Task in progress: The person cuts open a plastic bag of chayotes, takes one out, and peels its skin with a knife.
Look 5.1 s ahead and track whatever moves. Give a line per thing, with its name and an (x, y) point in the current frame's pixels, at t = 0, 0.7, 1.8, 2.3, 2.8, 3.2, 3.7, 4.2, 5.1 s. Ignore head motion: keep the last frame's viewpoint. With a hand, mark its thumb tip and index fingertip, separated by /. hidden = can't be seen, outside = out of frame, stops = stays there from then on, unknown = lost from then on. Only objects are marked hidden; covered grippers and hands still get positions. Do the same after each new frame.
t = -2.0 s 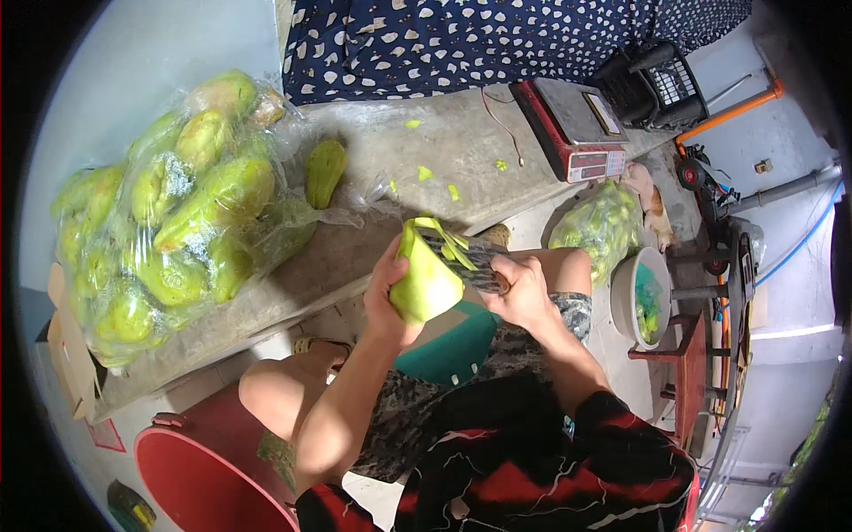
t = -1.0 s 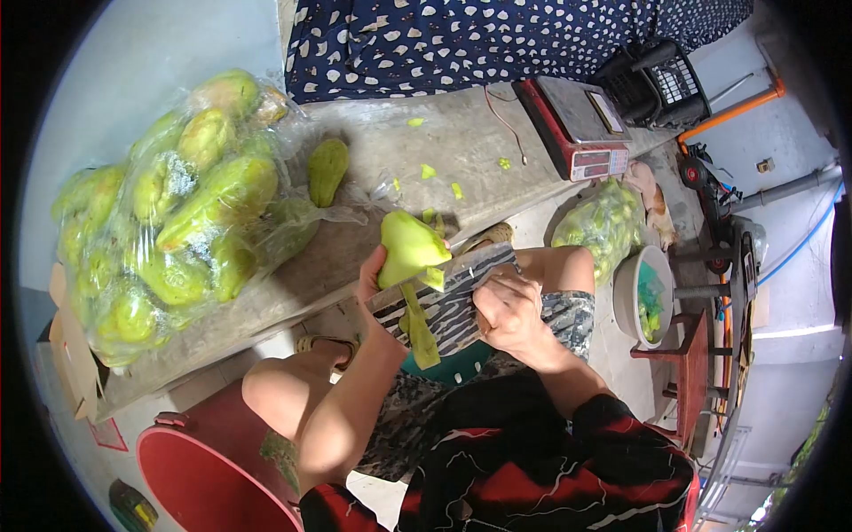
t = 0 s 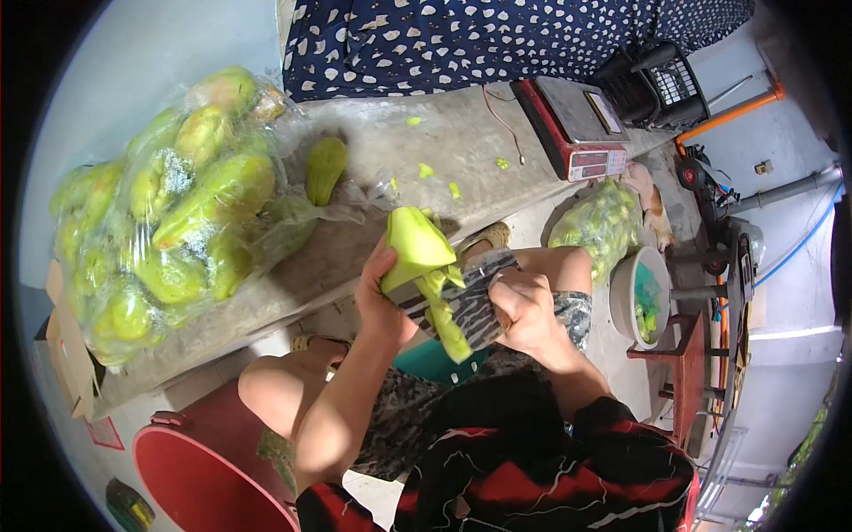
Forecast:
pale green peeled chayote: (417, 253) (422, 272) (410, 259) (405, 251) (416, 261) (415, 259) (420, 268) (427, 273) (409, 258)
cleaver with striped blade: (455, 299) (474, 264) (473, 268) (451, 292) (467, 266) (461, 280) (470, 266) (470, 266) (456, 226)
left hand: (388, 253)/(415, 222) (387, 261)/(418, 223) (371, 237)/(412, 218) (372, 240)/(421, 231) (383, 244)/(410, 219) (387, 248)/(421, 225) (394, 259)/(424, 229) (403, 266)/(435, 228) (365, 235)/(410, 220)
right hand: (488, 311)/(500, 303) (497, 290)/(505, 278) (487, 290)/(498, 285) (478, 302)/(490, 297) (484, 292)/(497, 285) (482, 300)/(496, 291) (489, 297)/(501, 287) (492, 298)/(504, 285) (489, 277)/(496, 278)

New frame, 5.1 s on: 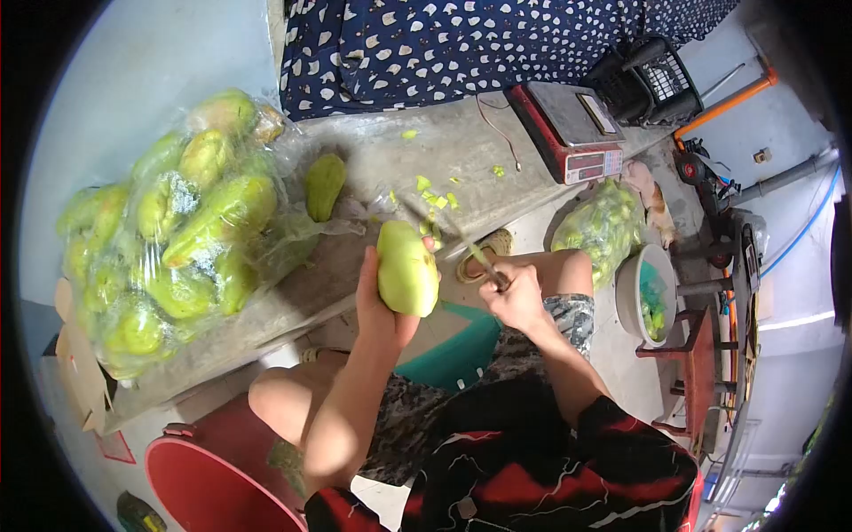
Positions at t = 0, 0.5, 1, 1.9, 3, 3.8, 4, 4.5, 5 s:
cleaver with striped blade: (453, 235) (424, 325) (441, 300) (446, 311) (456, 278) (445, 237) (444, 248) (443, 306) (442, 301)
left hand: (363, 249)/(406, 232) (365, 249)/(410, 246) (364, 254)/(399, 244) (393, 264)/(407, 237) (381, 273)/(406, 241) (362, 267)/(407, 233) (343, 251)/(385, 230) (367, 242)/(409, 240) (371, 246)/(408, 241)
right hand: (487, 284)/(494, 284) (453, 327)/(462, 325) (471, 307)/(476, 303) (471, 319)/(485, 313) (477, 312)/(489, 304) (478, 284)/(489, 283) (475, 294)/(489, 296) (474, 315)/(480, 313) (473, 304)/(479, 304)

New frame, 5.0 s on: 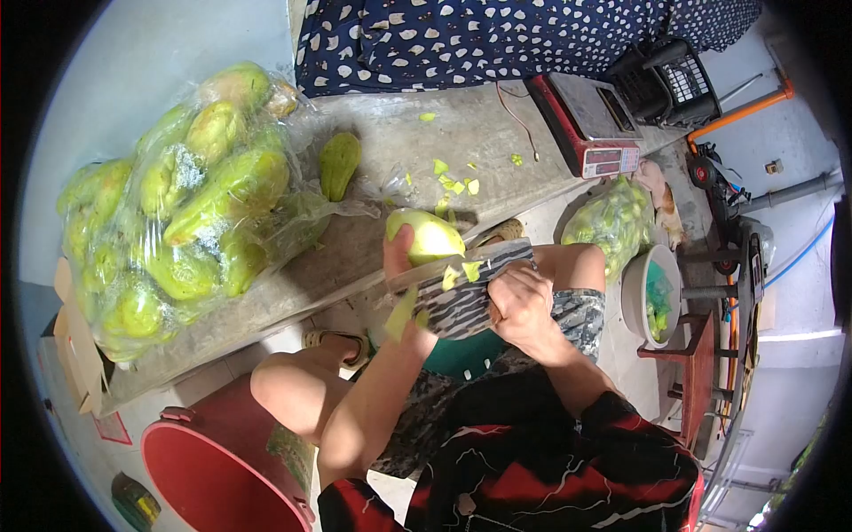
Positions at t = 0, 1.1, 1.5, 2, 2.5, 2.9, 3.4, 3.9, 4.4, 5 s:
pale green peeled chayote: (425, 239) (445, 239) (456, 240) (460, 246) (471, 263) (474, 273) (437, 242) (435, 246) (433, 237) (448, 242)
cleaver with striped blade: (461, 290) (482, 298) (488, 300) (492, 298) (500, 280) (486, 226) (479, 298) (459, 304) (480, 286) (487, 298)
left hand: (389, 229)/(428, 226) (437, 246)/(438, 212) (449, 250)/(446, 210) (443, 267)/(441, 210) (468, 277)/(463, 210) (469, 287)/(472, 227) (396, 227)/(444, 216) (393, 237)/(453, 226) (403, 237)/(443, 217) (429, 253)/(444, 214)
right hand: (492, 295)/(499, 295) (510, 309)/(521, 305) (514, 315)/(529, 311) (517, 317)/(531, 310) (517, 307)/(531, 297) (517, 271)/(525, 267) (508, 307)/(519, 304) (491, 311)/(500, 312) (503, 300)/(514, 298) (518, 310)/(531, 302)

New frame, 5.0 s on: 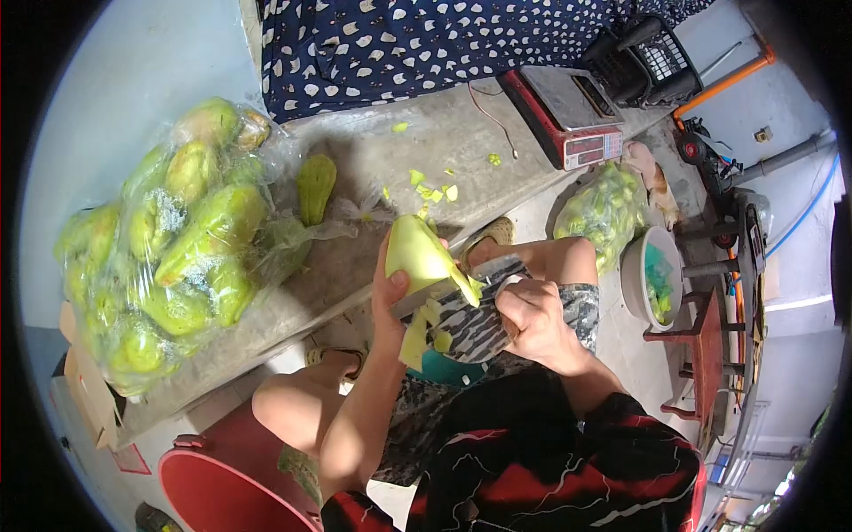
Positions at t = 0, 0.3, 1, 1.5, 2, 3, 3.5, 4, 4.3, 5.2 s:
pale green peeled chayote: (418, 258) (417, 264) (424, 273) (434, 283) (412, 258) (401, 260) (412, 256) (420, 260) (419, 274) (408, 266)
cleaver with striped blade: (465, 309) (471, 294) (473, 292) (472, 249) (471, 260) (465, 286) (462, 306) (467, 308) (473, 279) (467, 246)
left hand: (396, 273)/(414, 229) (400, 277)/(413, 225) (411, 292)/(415, 224) (421, 304)/(429, 233) (368, 247)/(408, 224) (373, 254)/(400, 227) (402, 272)/(402, 222) (423, 283)/(409, 221) (410, 285)/(403, 218) (374, 262)/(402, 227)
right hand: (498, 318)/(509, 309) (502, 311)/(514, 301) (498, 311)/(511, 299) (499, 279)/(510, 273) (494, 296)/(507, 291) (490, 299)/(499, 295) (492, 310)/(505, 305) (499, 318)/(515, 311) (502, 307)/(516, 296) (497, 291)/(507, 284)

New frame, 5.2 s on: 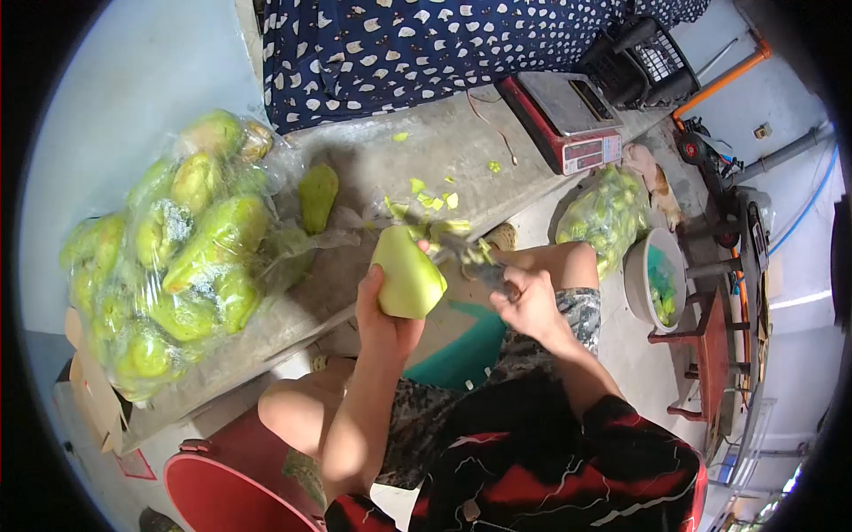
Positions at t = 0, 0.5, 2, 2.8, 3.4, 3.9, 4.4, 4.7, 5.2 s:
pale green peeled chayote: (407, 273) (407, 270) (410, 267) (424, 294) (410, 273) (407, 274) (413, 276) (415, 286) (417, 288)
cleaver with striped blade: (466, 253) (442, 318) (460, 316) (457, 240) (447, 321) (443, 321) (444, 326) (473, 278) (464, 288)
left hand: (374, 269)/(402, 235) (378, 261)/(408, 241) (404, 280)/(406, 239) (407, 291)/(422, 247) (377, 262)/(412, 247) (383, 270)/(408, 251) (394, 277)/(413, 245) (392, 280)/(405, 241) (404, 288)/(417, 247)
right hand: (496, 296)/(506, 289) (479, 323)/(486, 322) (493, 329)/(505, 319) (496, 280)/(505, 274) (483, 325)/(495, 323) (478, 328)/(487, 322) (487, 329)/(496, 325) (498, 303)/(509, 295) (495, 312)/(505, 303)

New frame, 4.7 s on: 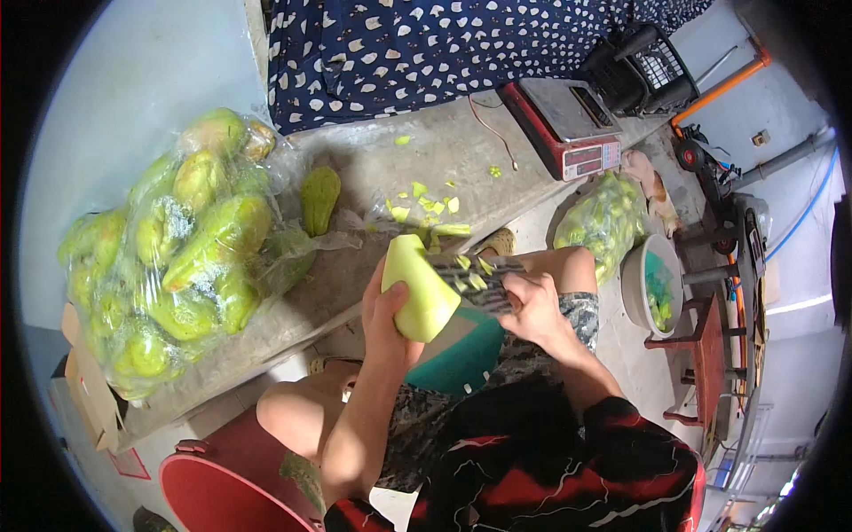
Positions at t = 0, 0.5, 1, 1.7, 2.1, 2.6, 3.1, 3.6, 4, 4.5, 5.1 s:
pale green peeled chayote: (419, 289) (421, 291) (417, 297) (410, 276) (407, 278) (410, 283) (422, 293) (400, 278) (404, 280) (399, 286) (418, 295)
cleaver with striped blade: (475, 282) (466, 292) (468, 306) (454, 321) (441, 331) (450, 316) (461, 293) (460, 303) (432, 330) (456, 285) (459, 265)
left hand: (397, 282)/(409, 244) (409, 291)/(421, 250) (400, 300)/(421, 248) (368, 264)/(411, 244) (370, 269)/(406, 244) (391, 283)/(413, 247) (403, 287)/(420, 250) (361, 267)/(404, 248) (369, 268)/(419, 256) (360, 277)/(394, 253) (385, 283)/(419, 255)
right hand: (500, 306)/(511, 298) (497, 315)/(507, 306) (497, 311)/(508, 307) (487, 327)/(501, 323) (481, 332)/(493, 331) (483, 332)/(502, 321) (483, 304)/(496, 301) (484, 318)/(499, 312) (472, 335)/(484, 331) (482, 309)/(491, 300) (486, 297)/(499, 286)

